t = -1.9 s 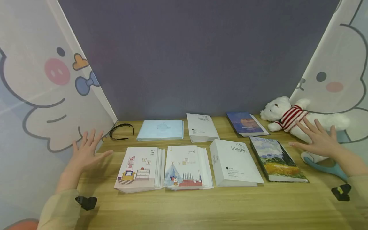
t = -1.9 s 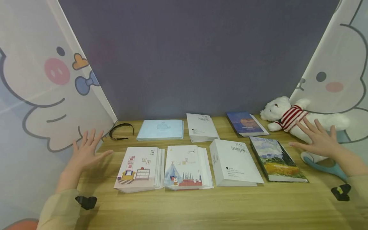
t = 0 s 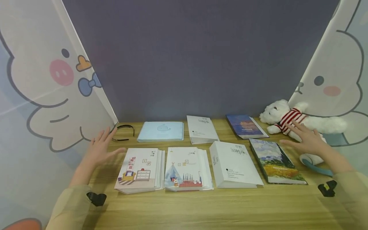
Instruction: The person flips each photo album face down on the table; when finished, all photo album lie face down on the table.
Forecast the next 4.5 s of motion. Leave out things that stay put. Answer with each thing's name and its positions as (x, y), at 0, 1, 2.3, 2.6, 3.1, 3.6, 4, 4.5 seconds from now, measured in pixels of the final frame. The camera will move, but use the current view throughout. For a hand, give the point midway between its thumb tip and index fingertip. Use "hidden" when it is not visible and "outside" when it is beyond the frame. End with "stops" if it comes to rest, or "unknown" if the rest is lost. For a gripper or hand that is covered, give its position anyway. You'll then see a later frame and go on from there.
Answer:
dark blue photo album: (246, 126) (246, 126) (243, 125) (242, 124) (241, 125) (238, 127) (236, 128) (235, 125)
left hand: (116, 139) (169, 124) (232, 126) (236, 130) (233, 133) (231, 136) (229, 140) (231, 132)
right hand: (289, 133) (259, 124) (245, 128) (241, 131) (241, 135) (237, 139) (237, 137) (237, 131)

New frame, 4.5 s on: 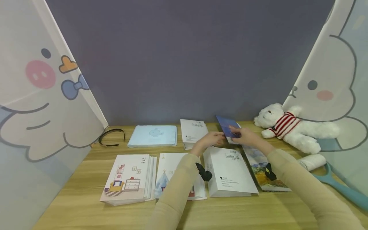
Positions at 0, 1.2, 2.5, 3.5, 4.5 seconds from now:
left hand: (225, 136) (224, 128) (228, 136) (225, 143) (227, 143)
right hand: (232, 136) (231, 120) (238, 122) (250, 129) (244, 140)

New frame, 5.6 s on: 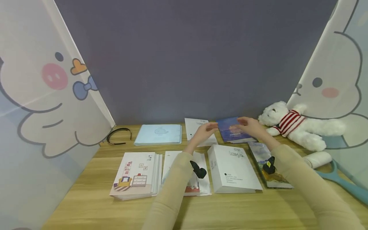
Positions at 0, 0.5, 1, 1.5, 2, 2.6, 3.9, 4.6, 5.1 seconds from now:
white photo album: (199, 131) (199, 131) (199, 131) (199, 131) (199, 131) (199, 128) (197, 126) (193, 125) (192, 125)
left hand: (219, 127) (204, 123) (190, 130) (188, 134) (190, 137) (188, 130) (189, 128) (185, 124) (185, 120)
right hand: (238, 123) (217, 124) (207, 131) (205, 137) (205, 141) (205, 138) (200, 130) (196, 128) (194, 123)

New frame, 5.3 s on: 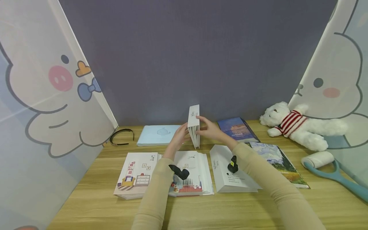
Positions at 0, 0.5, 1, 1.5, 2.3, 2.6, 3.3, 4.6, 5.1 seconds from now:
white photo album: (194, 125) (197, 126) (201, 127) (201, 129) (202, 131) stops
left hand: (188, 122) (192, 127) (195, 132) (195, 136) (193, 139) (193, 140) (193, 139) (190, 138) (178, 134)
right hand: (196, 124) (199, 122) (203, 124) (206, 124) (210, 129) (211, 131) (213, 135) (214, 135) (209, 130)

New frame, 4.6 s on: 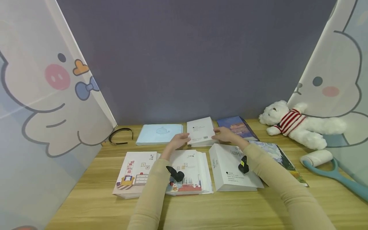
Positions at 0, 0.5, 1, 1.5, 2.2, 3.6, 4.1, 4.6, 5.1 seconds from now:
left hand: (190, 137) (178, 133) (161, 128) (149, 129) (137, 132) (134, 139) (136, 138) (133, 134) (132, 132)
right hand: (213, 134) (209, 129) (189, 126) (172, 129) (157, 138) (151, 145) (149, 148) (150, 145) (145, 141)

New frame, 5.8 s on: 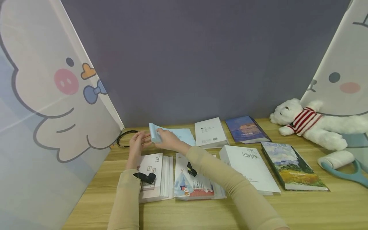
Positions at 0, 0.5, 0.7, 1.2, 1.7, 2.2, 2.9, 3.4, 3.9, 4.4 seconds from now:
light blue photo album: (171, 136) (171, 136) (171, 136) (172, 135) (170, 132) (169, 128) (168, 125) (173, 128) (173, 133) (171, 136)
left hand: (142, 133) (154, 133) (155, 132) (158, 132) (161, 132) (161, 131) (159, 135) (160, 139) (162, 143) (158, 145)
right hand: (153, 138) (155, 128) (154, 129) (156, 127) (162, 120) (167, 112) (174, 110) (180, 111) (182, 117) (185, 127)

